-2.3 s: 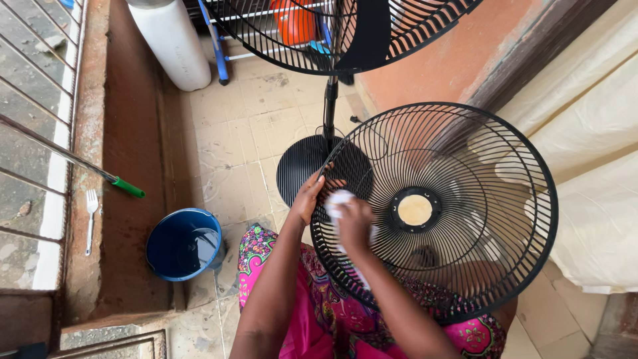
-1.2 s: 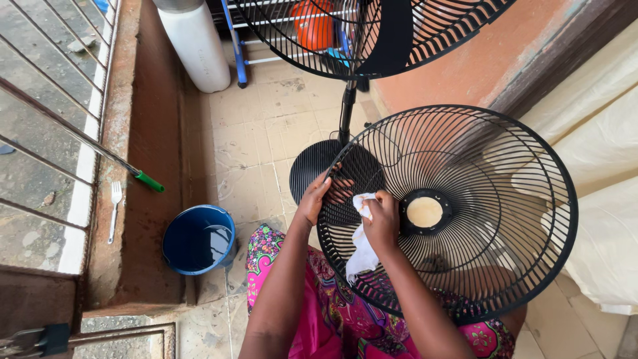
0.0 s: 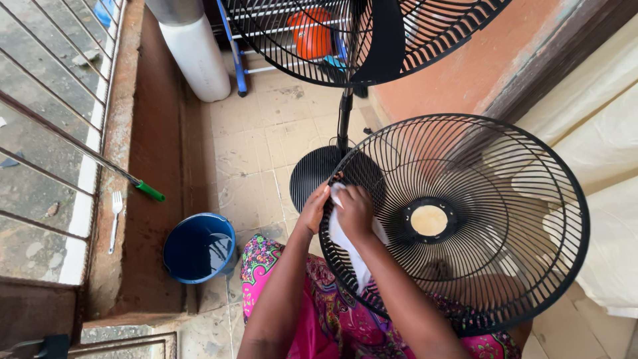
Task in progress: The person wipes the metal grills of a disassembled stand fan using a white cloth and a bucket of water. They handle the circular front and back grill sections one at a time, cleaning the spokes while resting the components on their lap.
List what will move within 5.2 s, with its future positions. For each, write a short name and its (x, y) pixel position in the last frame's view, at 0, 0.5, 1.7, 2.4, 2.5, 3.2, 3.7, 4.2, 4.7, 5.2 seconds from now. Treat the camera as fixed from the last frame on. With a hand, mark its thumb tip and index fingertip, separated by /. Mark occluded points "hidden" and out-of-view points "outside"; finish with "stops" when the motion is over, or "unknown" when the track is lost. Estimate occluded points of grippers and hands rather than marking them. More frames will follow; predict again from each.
white cloth with yellow patch: (347, 234) (343, 235) (349, 246) (341, 246) (347, 252) (342, 245) (340, 242) (340, 237) (342, 242) (349, 244)
left hand: (328, 185)/(336, 174) (326, 184)/(334, 174) (322, 185)/(335, 176) (325, 185)/(336, 175) (323, 185)/(335, 180) (335, 193)/(344, 174) stops
right hand: (341, 204)/(340, 196) (339, 203)/(338, 196) (357, 217)/(354, 206) (339, 214)/(334, 203) (357, 221)/(352, 210) (339, 216)/(336, 206) (338, 205)/(338, 194) (340, 205)/(339, 194) (339, 213)/(338, 203) (352, 217)/(351, 206)

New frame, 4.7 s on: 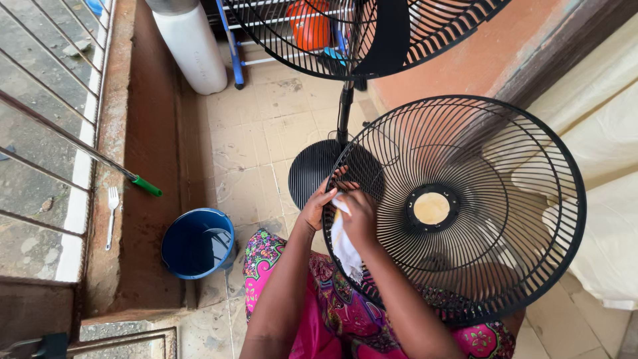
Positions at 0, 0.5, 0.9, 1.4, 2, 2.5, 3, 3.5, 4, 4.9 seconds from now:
round black wire fan grill: (440, 208) (444, 208) (443, 206) (450, 228) (439, 227) (440, 230) (443, 248) (437, 262) (429, 260) (428, 255)
white cloth with yellow patch: (343, 237) (350, 240) (344, 232) (334, 234) (348, 235) (351, 232) (352, 230) (356, 232) (353, 236) (350, 236)
left hand: (336, 189)/(345, 169) (337, 193)/(344, 171) (339, 195)/(344, 172) (328, 180)/(339, 169) (341, 181)/(353, 170) (332, 192)/(346, 173) (356, 199)/(356, 170) (354, 196)/(360, 180) (351, 193)/(358, 178) (347, 189)/(354, 171)
right hand: (340, 208)/(339, 198) (353, 212)/(352, 201) (344, 204)/(342, 191) (336, 196)/(334, 187) (355, 205)/(355, 194) (357, 196)/(361, 184) (361, 190)/(366, 179) (365, 193)/(367, 183) (368, 203)/(364, 194) (354, 194)/(357, 185)

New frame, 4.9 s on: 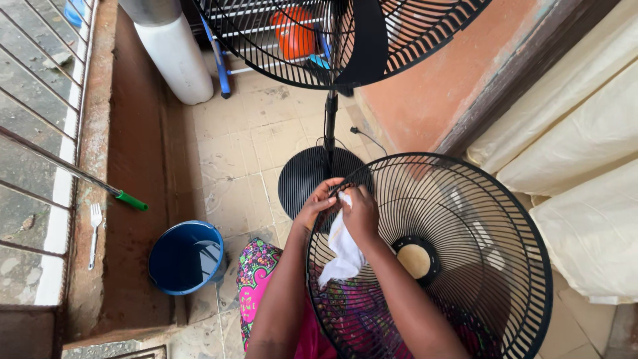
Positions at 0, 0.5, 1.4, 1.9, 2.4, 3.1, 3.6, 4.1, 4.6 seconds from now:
round black wire fan grill: (419, 261) (415, 262) (417, 240) (417, 240) (416, 241) (419, 243) (419, 238) (417, 229) (419, 237)
white cloth with yellow patch: (341, 244) (342, 240) (347, 237) (356, 238) (357, 238) (348, 227) (348, 214) (362, 231) (353, 219)
left hand: (337, 197)/(343, 178) (327, 189)/(338, 183) (324, 199)/(331, 173) (329, 200)/(336, 175) (331, 197)/(339, 174) (333, 197)/(339, 173) (315, 195)/(335, 179) (315, 181)/(348, 174) (320, 192)/(344, 185)
right hand: (344, 202)/(346, 193) (343, 195)/(346, 185) (348, 204)/(352, 194) (357, 204)/(360, 195) (349, 210)/(356, 198) (345, 193)/(345, 182) (350, 175)/(355, 167) (361, 199)/(364, 190) (348, 183)/(350, 172)

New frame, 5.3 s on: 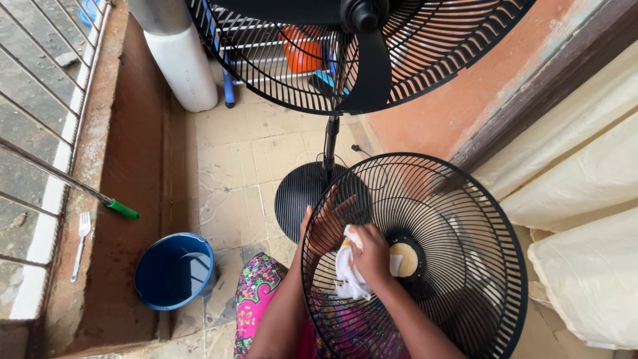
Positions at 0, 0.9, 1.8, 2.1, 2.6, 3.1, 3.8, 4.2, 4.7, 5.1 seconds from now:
round black wire fan grill: (407, 259) (406, 259) (379, 238) (352, 259) (360, 263) (375, 219) (373, 203) (372, 201) (388, 211) (400, 213)
white cloth with yellow patch: (350, 265) (345, 261) (357, 252) (352, 261) (331, 267) (361, 245) (333, 250) (335, 249) (352, 261) (350, 271)
left hand: (307, 204)/(335, 197) (307, 206)/(331, 196) (365, 234)/(364, 189) (379, 248)/(368, 211) (333, 230)/(314, 215) (311, 220)/(310, 212) (302, 221)/(303, 213) (303, 219)/(304, 211) (306, 225)/(309, 217) (310, 231)/(314, 222)
right hand: (348, 236)/(349, 222) (339, 220)/(346, 215) (359, 213)/(366, 202) (369, 231)/(373, 222) (328, 239)/(328, 229) (331, 237)/(333, 229) (331, 235)/(326, 227) (326, 236)/(321, 228) (324, 246)/(318, 241) (341, 257)/(332, 249)

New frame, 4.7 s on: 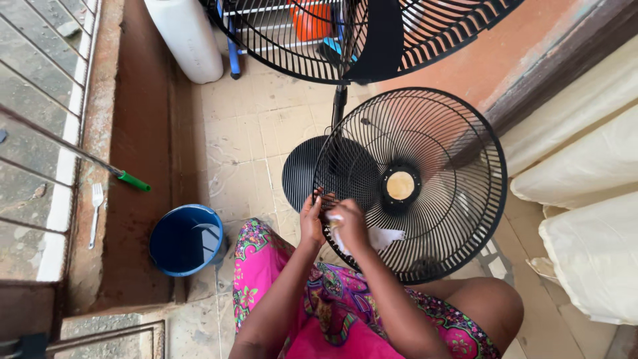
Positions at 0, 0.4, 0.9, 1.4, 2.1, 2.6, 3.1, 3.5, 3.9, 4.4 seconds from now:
round black wire fan grill: (404, 185) (417, 187) (436, 193) (427, 195) (417, 190) (416, 184) (419, 193) (420, 192) (416, 242) (399, 247)
white cloth with yellow patch: (365, 234) (363, 245) (399, 266) (374, 269) (394, 271) (365, 261) (387, 271) (353, 251) (376, 254) (359, 233)
left hand: (319, 198)/(322, 190) (323, 204)/(327, 195) (331, 213)/(335, 203) (327, 226)/(329, 213) (325, 224)/(323, 209) (321, 224)/(319, 207) (326, 224)/(323, 207) (346, 227)/(332, 204) (403, 244)/(397, 206) (336, 218)/(331, 200)
right hand: (337, 219)/(331, 214) (354, 230)/(345, 222) (352, 247)/(347, 238) (379, 251)/(370, 238) (350, 259)/(341, 250) (366, 244)/(361, 234) (351, 256)/(346, 247) (355, 232)/(355, 221) (394, 218)/(401, 204) (361, 209)/(368, 199)

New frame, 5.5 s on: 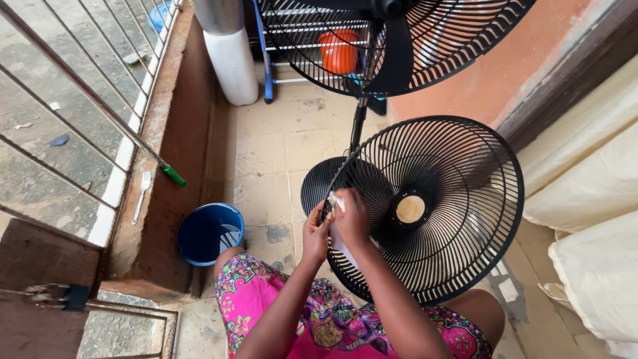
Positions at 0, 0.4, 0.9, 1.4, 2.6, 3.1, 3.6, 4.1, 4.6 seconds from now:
round black wire fan grill: (416, 209) (411, 210) (411, 205) (408, 204) (408, 202) (414, 199) (407, 194) (406, 191) (408, 183)
white cloth with yellow patch: (339, 229) (338, 234) (344, 241) (337, 234) (351, 254) (345, 247) (351, 252) (344, 249) (374, 250)
left hand: (330, 215)/(327, 201) (329, 215)/(324, 198) (330, 213)/(324, 193) (331, 211)/(324, 191) (325, 216)/(321, 198) (328, 212)/(324, 195) (327, 211)/(321, 192) (325, 207)/(319, 187) (326, 204)/(320, 187)
right hand: (337, 205)/(338, 197) (337, 207)/(343, 201) (345, 208)/(343, 204) (341, 211)/(340, 201) (350, 232)/(346, 221) (339, 227)/(336, 218) (346, 230)/(342, 223) (345, 232)/(337, 226) (337, 233)/(331, 227)

